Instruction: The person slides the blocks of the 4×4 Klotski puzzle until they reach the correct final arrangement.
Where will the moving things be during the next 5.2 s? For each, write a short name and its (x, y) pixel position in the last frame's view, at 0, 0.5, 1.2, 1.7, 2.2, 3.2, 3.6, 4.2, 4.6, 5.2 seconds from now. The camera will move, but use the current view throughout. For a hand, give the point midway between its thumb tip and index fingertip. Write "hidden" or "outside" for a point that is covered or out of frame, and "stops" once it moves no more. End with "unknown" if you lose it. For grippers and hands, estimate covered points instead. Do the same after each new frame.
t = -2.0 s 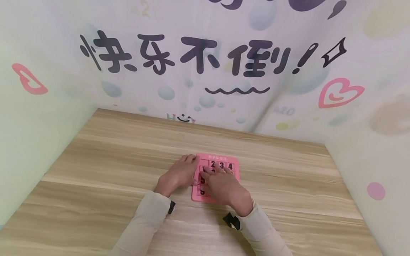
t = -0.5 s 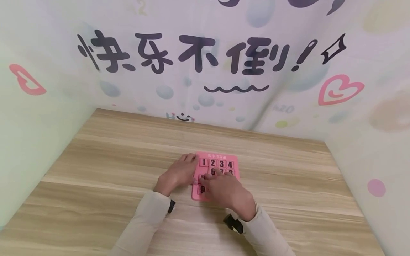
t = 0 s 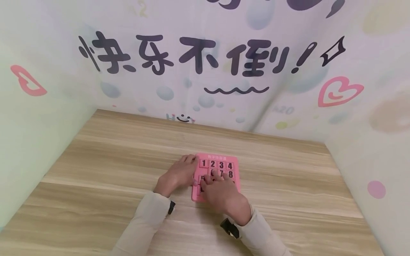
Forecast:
pink number 9 tile: (202, 190) (202, 190) (202, 190) (202, 190) (202, 190) (203, 190) (203, 188) (203, 184) stops
right hand: (203, 189) (201, 186) (202, 180) (203, 179) (204, 185) (204, 202) (204, 200) (205, 195) stops

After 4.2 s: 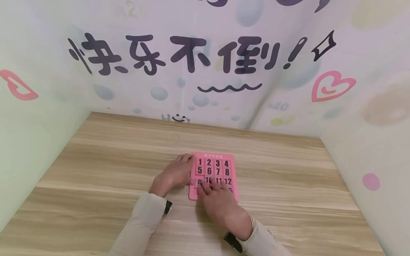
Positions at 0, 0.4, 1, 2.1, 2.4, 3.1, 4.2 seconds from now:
right hand: (201, 194) (201, 191) (203, 191) (204, 201) (201, 201) (217, 195) (219, 203)

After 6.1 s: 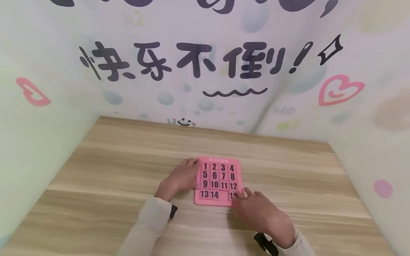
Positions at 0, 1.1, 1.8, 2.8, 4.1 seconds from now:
pink number 15 tile: (233, 196) (231, 196) (225, 195) stops

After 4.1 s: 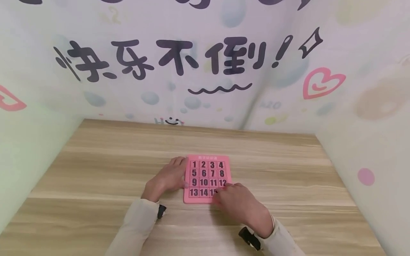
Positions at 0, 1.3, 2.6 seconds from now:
right hand: (216, 203) (213, 205) (216, 194)

